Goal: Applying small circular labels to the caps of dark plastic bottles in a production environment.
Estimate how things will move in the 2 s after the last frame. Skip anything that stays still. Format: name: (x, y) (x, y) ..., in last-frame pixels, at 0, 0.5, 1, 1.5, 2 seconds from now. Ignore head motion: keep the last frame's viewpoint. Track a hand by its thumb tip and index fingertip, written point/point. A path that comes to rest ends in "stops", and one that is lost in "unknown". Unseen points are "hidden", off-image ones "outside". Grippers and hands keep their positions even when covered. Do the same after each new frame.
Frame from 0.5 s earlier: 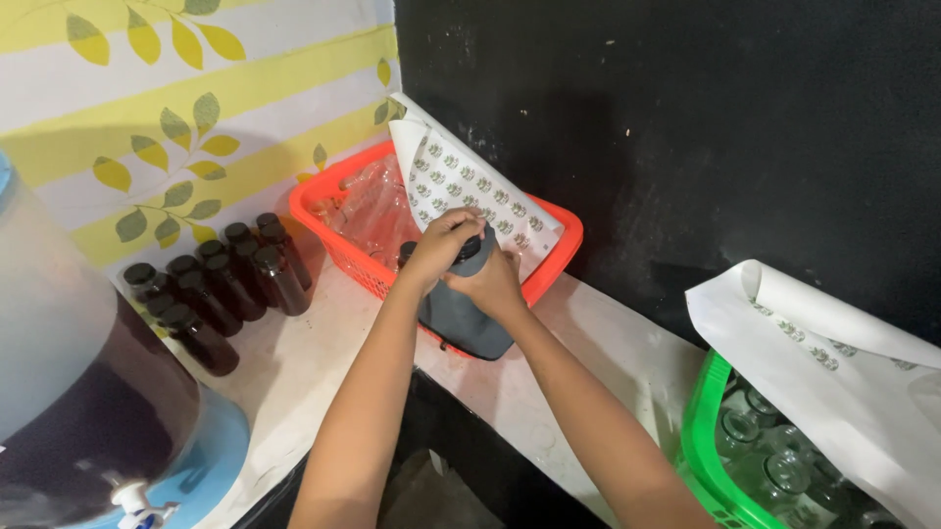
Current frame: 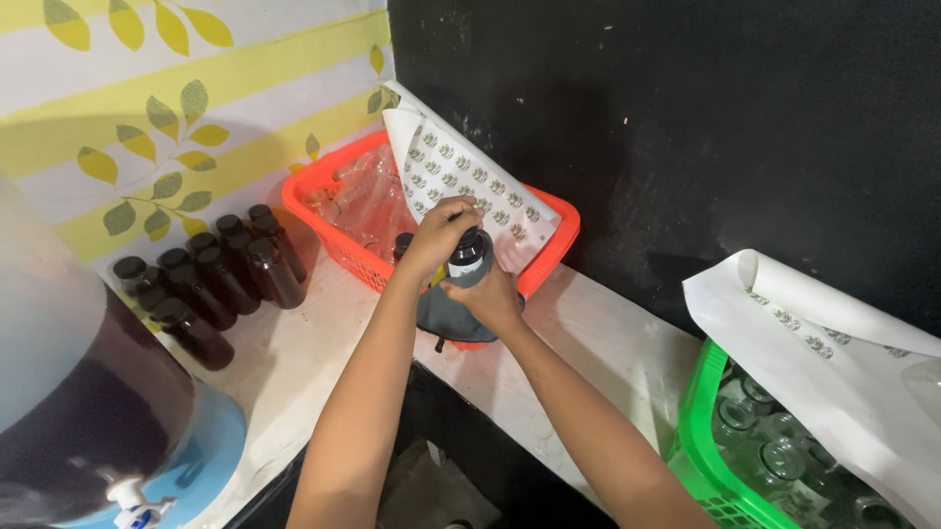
right hand: (434, 288)/(474, 247) (434, 299)/(474, 260) (444, 310)/(479, 269) (430, 278)/(465, 241) (440, 310)/(479, 272)

